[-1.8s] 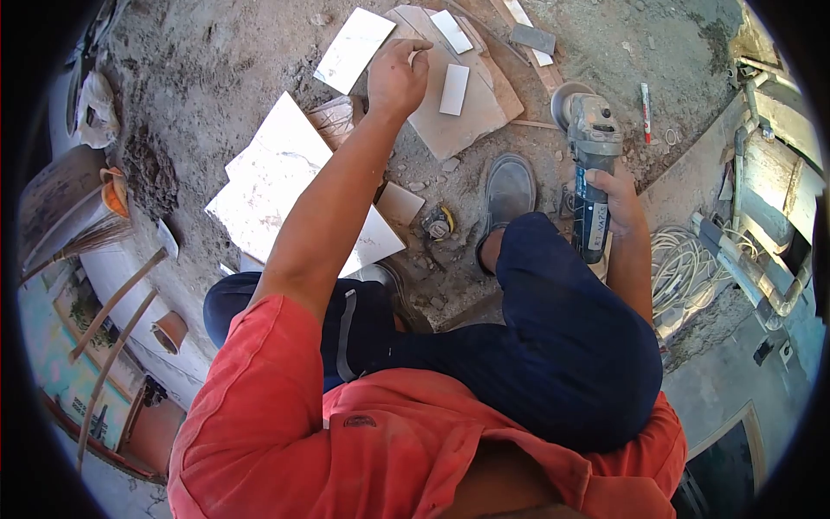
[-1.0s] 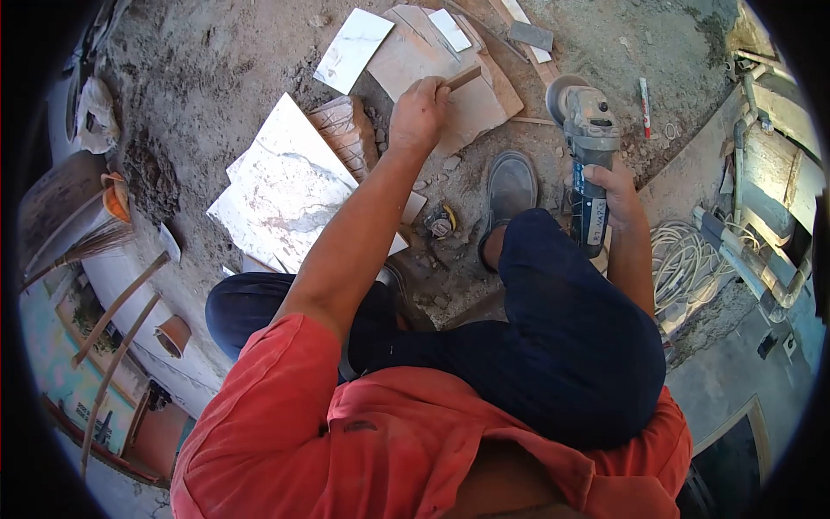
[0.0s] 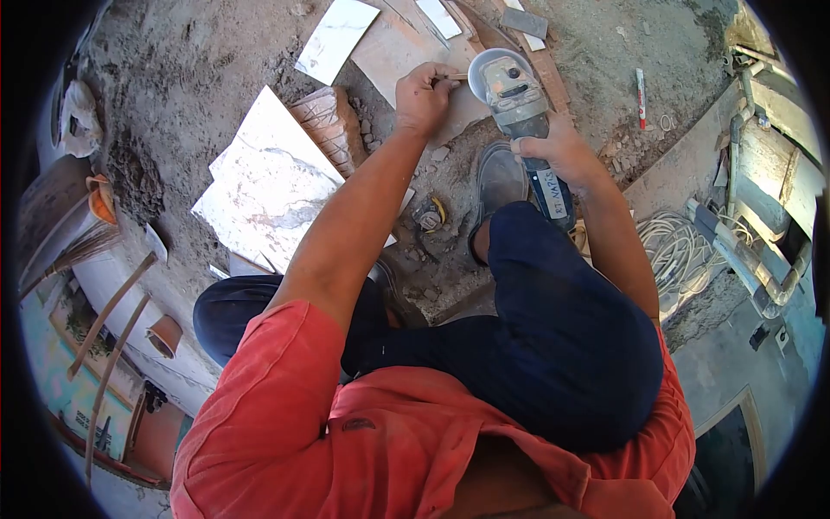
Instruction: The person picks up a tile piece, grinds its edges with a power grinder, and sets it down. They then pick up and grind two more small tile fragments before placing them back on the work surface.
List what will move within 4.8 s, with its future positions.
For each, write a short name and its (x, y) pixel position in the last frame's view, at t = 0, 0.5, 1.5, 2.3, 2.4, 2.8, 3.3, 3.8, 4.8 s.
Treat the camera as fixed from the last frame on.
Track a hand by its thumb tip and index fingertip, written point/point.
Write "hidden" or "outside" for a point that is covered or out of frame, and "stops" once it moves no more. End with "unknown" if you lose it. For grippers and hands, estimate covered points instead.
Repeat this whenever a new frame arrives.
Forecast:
angle grinder: (528, 128) (550, 129) (556, 129) (547, 126) (553, 125) (531, 125) (559, 125) (552, 128) (578, 138)
small white rectangular tile piece: (455, 78) (467, 75) (471, 73) (464, 73) (468, 71) (457, 73) (471, 70) (468, 71) (456, 77)
left hand: (449, 81)/(453, 75) (450, 81)/(452, 74) (453, 80)/(450, 74) (451, 79)/(448, 74) (451, 79)/(448, 74) (453, 79)/(448, 72) (453, 78)/(446, 72) (451, 78)/(446, 73) (456, 101)/(430, 88)
right hand: (516, 148)/(517, 118) (539, 140)/(537, 120) (545, 144)/(543, 117) (533, 140)/(535, 111) (542, 136)/(537, 111) (517, 140)/(519, 104) (548, 138)/(546, 113) (541, 142)/(540, 116) (567, 149)/(561, 129)

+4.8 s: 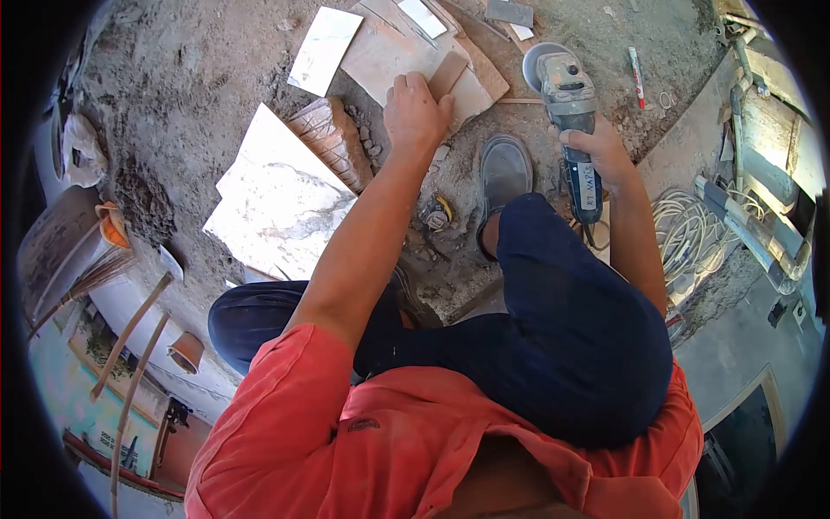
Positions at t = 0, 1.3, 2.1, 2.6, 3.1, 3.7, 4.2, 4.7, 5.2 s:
angle grinder: (575, 125) (534, 125) (539, 123) (543, 118) (538, 120) (562, 115) (520, 104) (509, 105) (510, 104)
small white rectangular tile piece: (446, 75) (457, 72) (460, 71) (460, 71) (459, 71) (454, 60) (440, 67) stops
left hand: (449, 100)/(422, 89) (438, 69)/(437, 73) (442, 67)/(436, 72) (440, 68)/(435, 73) (440, 67)/(436, 72) (439, 68)/(441, 63) (437, 74)/(438, 61) stops
right hand: (564, 136)/(557, 117) (524, 143)/(531, 106) (528, 145)/(533, 105) (530, 135)/(533, 97) (528, 139)/(529, 102) (552, 132)/(546, 105) (511, 127)/(506, 97) (500, 127)/(494, 94) (499, 128)/(495, 94)

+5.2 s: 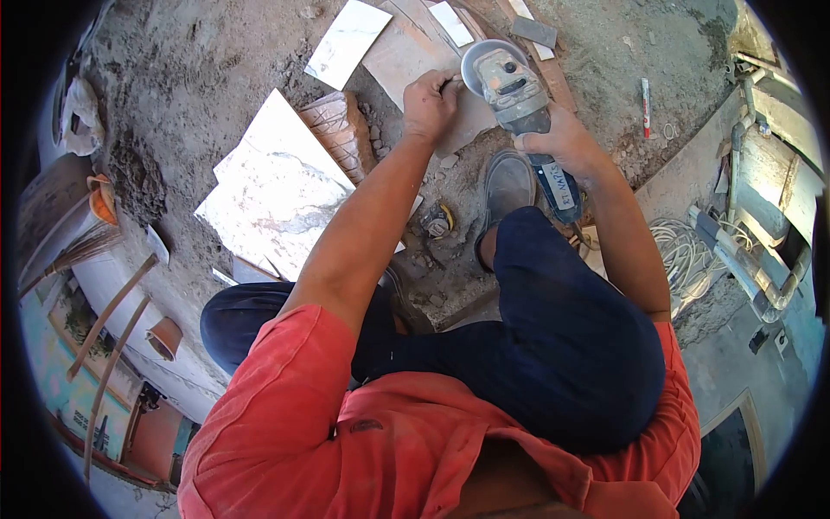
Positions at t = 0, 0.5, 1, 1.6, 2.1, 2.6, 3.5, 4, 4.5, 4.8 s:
angle grinder: (530, 122) (529, 121) (531, 122) (528, 124) (531, 124) (588, 128) (534, 116) (536, 113) (546, 112) (531, 111)
small white rectangular tile piece: (456, 78) (455, 78) (456, 78) (455, 79) (457, 79) (469, 63) (459, 65) stops
left hand: (455, 84)/(458, 72) (455, 84)/(457, 71) (454, 84)/(458, 72) (454, 84)/(460, 72) (456, 83)/(459, 72) (449, 65)/(454, 72) (456, 70)/(460, 60) stops
right hand: (519, 144)/(515, 110) (518, 142)/(514, 109) (521, 142)/(516, 115) (519, 141)/(515, 112) (521, 143)/(516, 113) (582, 138)/(573, 118) (520, 131)/(516, 105) (523, 124)/(519, 96) (533, 124)/(532, 97) (522, 125)/(519, 101)

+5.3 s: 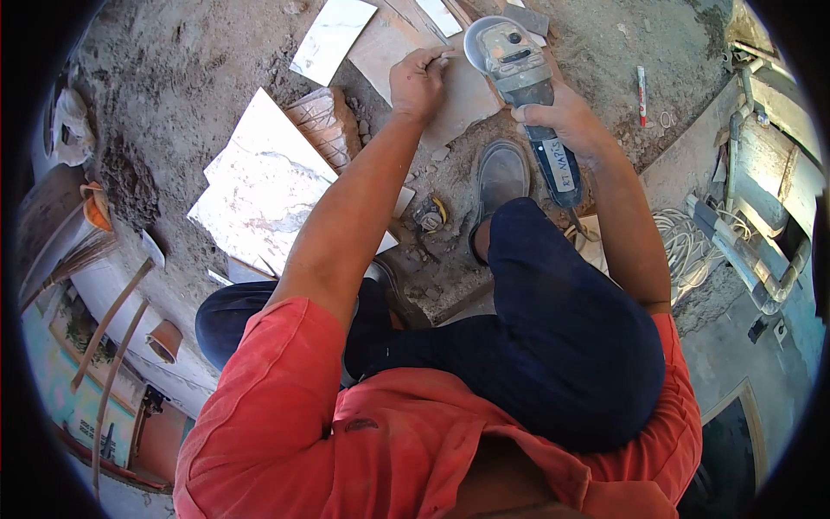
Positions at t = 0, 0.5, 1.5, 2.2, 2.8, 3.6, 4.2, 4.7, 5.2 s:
angle grinder: (530, 101) (552, 107) (582, 113) (594, 105) (600, 111) (607, 113) (605, 102) (605, 81) (591, 80)
small white rectangular tile piece: (453, 54) (460, 53) (425, 58) (429, 66) (429, 66) (429, 66) (429, 66) (429, 66) (435, 69)
left hand: (443, 60)/(449, 51) (441, 58)/(444, 49) (461, 75)/(461, 69) (593, 123)/(570, 86) (600, 154)/(570, 100) (588, 194)/(559, 144) (585, 177)/(558, 140) (531, 125)/(521, 81) (456, 88)/(418, 35)
right hand: (519, 114)/(515, 82) (541, 116)/(538, 95) (577, 125)/(565, 103) (576, 127)/(575, 97) (585, 125)/(581, 94) (603, 122)/(593, 96) (585, 105)/(596, 100) (589, 90)/(596, 84) (578, 87)/(584, 82)

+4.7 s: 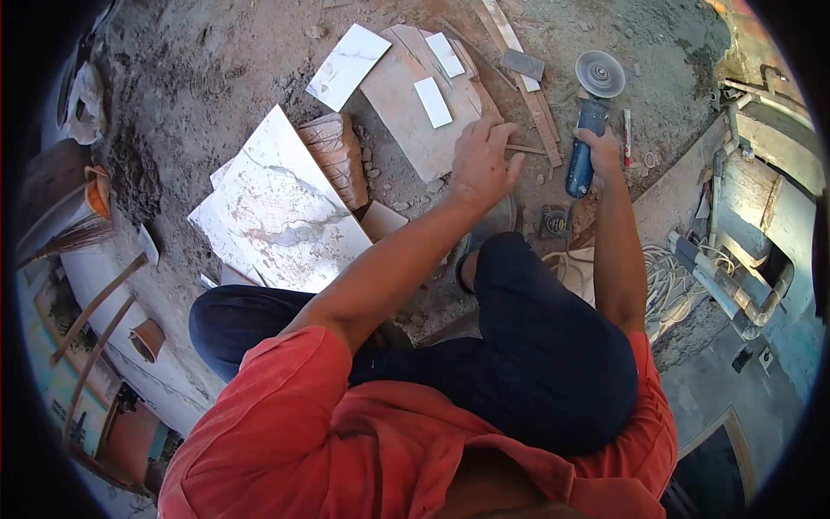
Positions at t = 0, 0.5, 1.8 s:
small white rectangular tile piece: (433, 103) (437, 107) (399, 73)
left hand: (519, 162)/(512, 122) (455, 125)/(425, 73) (438, 94)/(361, 42)
right hand: (576, 131)/(583, 126) (566, 129)/(572, 124) (560, 137)/(586, 138)

